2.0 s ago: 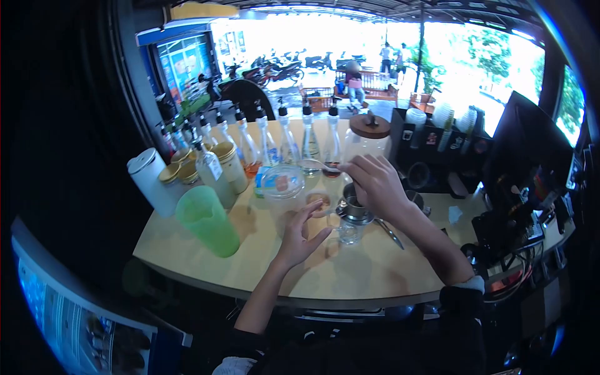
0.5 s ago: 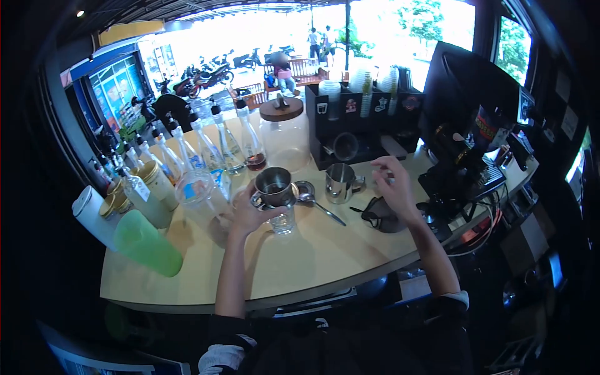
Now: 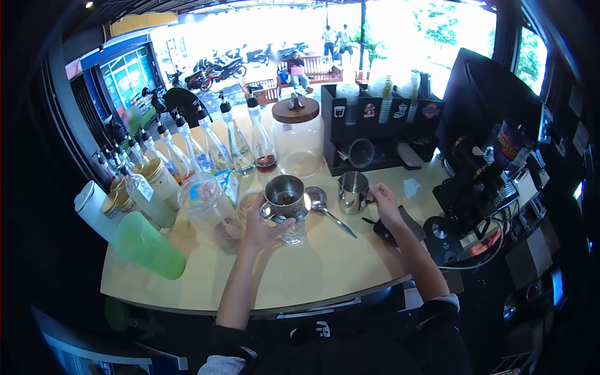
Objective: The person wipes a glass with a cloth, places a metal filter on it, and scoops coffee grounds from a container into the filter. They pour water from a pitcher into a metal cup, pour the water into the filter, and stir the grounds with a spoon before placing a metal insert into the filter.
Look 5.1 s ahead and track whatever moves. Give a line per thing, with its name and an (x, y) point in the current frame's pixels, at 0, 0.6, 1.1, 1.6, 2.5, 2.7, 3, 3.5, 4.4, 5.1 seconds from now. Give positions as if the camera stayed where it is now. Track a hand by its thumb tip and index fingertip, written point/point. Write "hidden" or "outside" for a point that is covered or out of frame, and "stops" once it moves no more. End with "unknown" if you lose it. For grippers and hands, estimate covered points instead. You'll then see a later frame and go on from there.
small steel pouring cup with handle: (353, 192) (320, 160) (304, 161) (301, 161) (299, 163) (297, 163) (297, 164) (299, 162) (298, 160) (307, 157)
right hand: (370, 183)/(371, 191) (334, 137)/(344, 142) (310, 140)/(317, 136) (302, 142)/(318, 139) (299, 144)/(315, 140) (298, 146)/(313, 141) (298, 147)/(313, 140) (299, 145)/(314, 138) (300, 143)/(315, 136) (311, 137)/(326, 135)

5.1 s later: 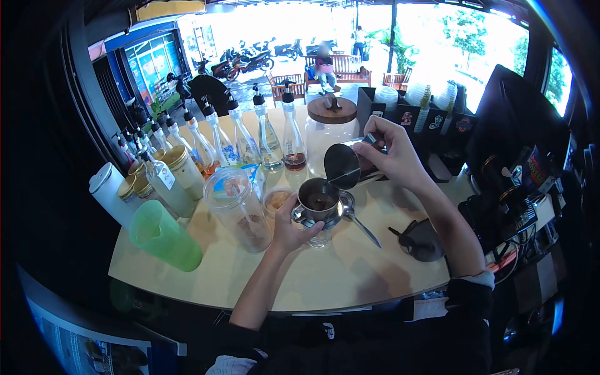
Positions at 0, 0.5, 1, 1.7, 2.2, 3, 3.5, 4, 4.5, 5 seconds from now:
small steel pouring cup with handle: (350, 164) (379, 191) (374, 193) (379, 183) stops
metal spoon: (362, 228) (362, 228) (362, 228) (361, 226) (365, 213) (334, 192) (338, 195) (338, 187) (330, 194) (339, 196)
left hand: (323, 221)/(311, 193) (322, 221)/(311, 193) (322, 221)/(311, 194) (323, 222)/(312, 193) (322, 221)/(312, 194) (322, 221)/(311, 195) (321, 222)/(309, 194) (322, 223)/(310, 193) (323, 221)/(303, 181) (336, 209)/(307, 181)
right hand: (355, 143)/(370, 142) (391, 171)/(398, 179) (389, 179)/(390, 185) (363, 233)/(370, 223) (373, 220)/(378, 218) (337, 192)/(336, 188) (340, 196)/(336, 191) (334, 192)/(331, 186) (331, 199)/(330, 192) (343, 201)/(340, 194)

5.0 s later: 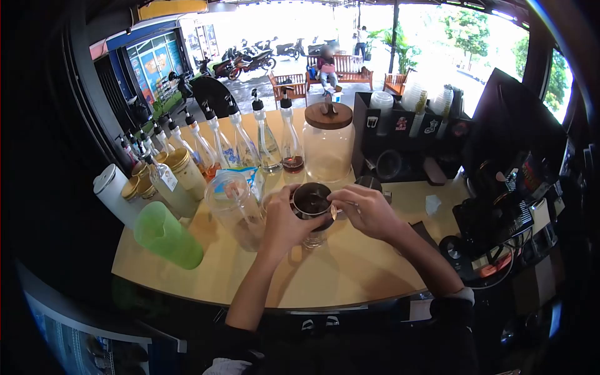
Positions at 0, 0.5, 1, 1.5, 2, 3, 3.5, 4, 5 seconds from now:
metal coffee filter: (311, 205) (312, 206) (311, 204) (316, 199) (316, 198) (317, 194) (319, 196) (316, 197) (313, 205)
metal spoon: (330, 201) (332, 200) (335, 199) (337, 196) (339, 198) (335, 203) (341, 202) (335, 194) (342, 193)
left hand: (328, 213)/(302, 185) (323, 218)/(305, 183) (323, 218)/(305, 181) (321, 218)/(315, 173) (317, 219)/(319, 171) (322, 207)/(312, 171) (326, 211)/(313, 173) (319, 216)/(316, 172) (318, 221)/(308, 173)
right hand: (334, 206)/(332, 199) (333, 206)/(331, 199) (339, 211)/(338, 201) (342, 217)/(337, 202) (347, 216)/(341, 203) (341, 216)/(339, 207) (343, 211)/(341, 199) (346, 222)/(335, 206) (342, 196)/(338, 189)

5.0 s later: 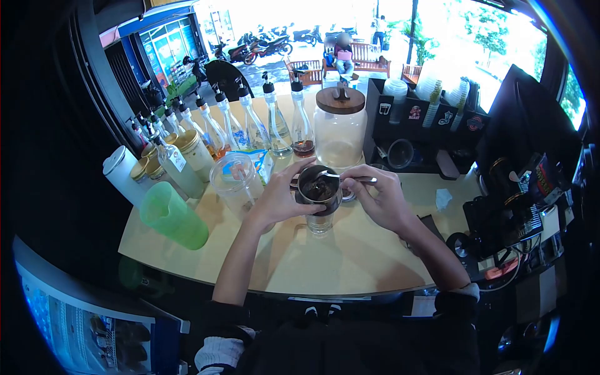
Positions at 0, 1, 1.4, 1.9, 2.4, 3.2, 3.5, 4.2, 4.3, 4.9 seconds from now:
small steel pouring cup with handle: hidden (375, 185) (381, 163) (351, 151) (341, 149) (338, 152) stops
metal spoon: (345, 177) (297, 162) (289, 165) (289, 164) (293, 163) (295, 166) (297, 166) stops
left hand: (322, 206)/(315, 156) (298, 161)/(301, 151) (290, 160)/(289, 153) (291, 160)/(289, 151) (294, 161)/(293, 152) (296, 162)/(295, 153) (299, 164)/(298, 153) (301, 165)/(301, 155) (300, 165)/(301, 155) (296, 168)/(298, 157)
right hand: (348, 181)/(343, 174) (391, 182)/(390, 184) (397, 148)/(401, 155) (358, 133)/(368, 130) (346, 133)/(360, 126) (342, 138)/(355, 129) (343, 139)/(356, 130) (342, 137)/(358, 130) (342, 136)/(359, 129) (340, 138)/(351, 129)

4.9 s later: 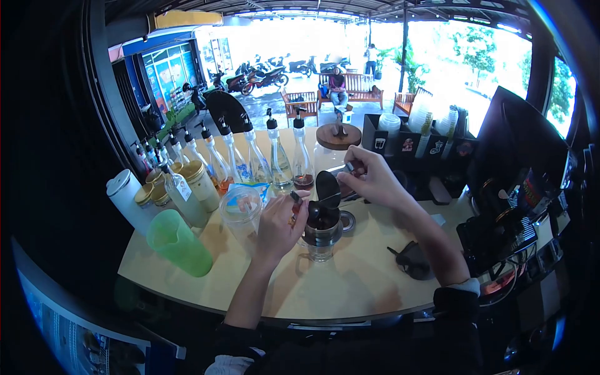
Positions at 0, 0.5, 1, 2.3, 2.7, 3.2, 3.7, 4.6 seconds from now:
small steel pouring cup with handle: (337, 186) (353, 187) (379, 218) hidden (378, 211) stops
metal spoon: (305, 203) (306, 203) (310, 210) (337, 213) (335, 223) (342, 223) (333, 219) (340, 213)
left hand: (302, 202)/(304, 192) (303, 201)/(305, 189) (310, 206)/(314, 194) (315, 217)/(303, 190) (333, 233)/(313, 201) (333, 234)/(311, 203) (335, 233)/(312, 204) (329, 232)/(317, 191)
right hand: (341, 174)/(351, 166) (359, 175)/(372, 170) (391, 202)/(398, 205) (353, 216)/(345, 208) (345, 225)/(338, 218) (355, 228)/(352, 220) (340, 224)/(334, 217) (356, 218)/(349, 217)

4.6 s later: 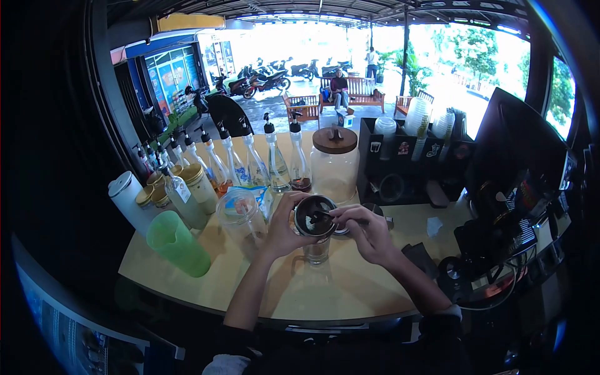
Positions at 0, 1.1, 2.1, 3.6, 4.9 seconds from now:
metal spoon: (331, 216) (335, 225) (336, 210) (334, 206) (324, 205)
right hand: (347, 220)/(340, 220) (346, 225)/(342, 222) (348, 193)/(340, 197) (343, 190)/(337, 194) (331, 191)/(328, 199)

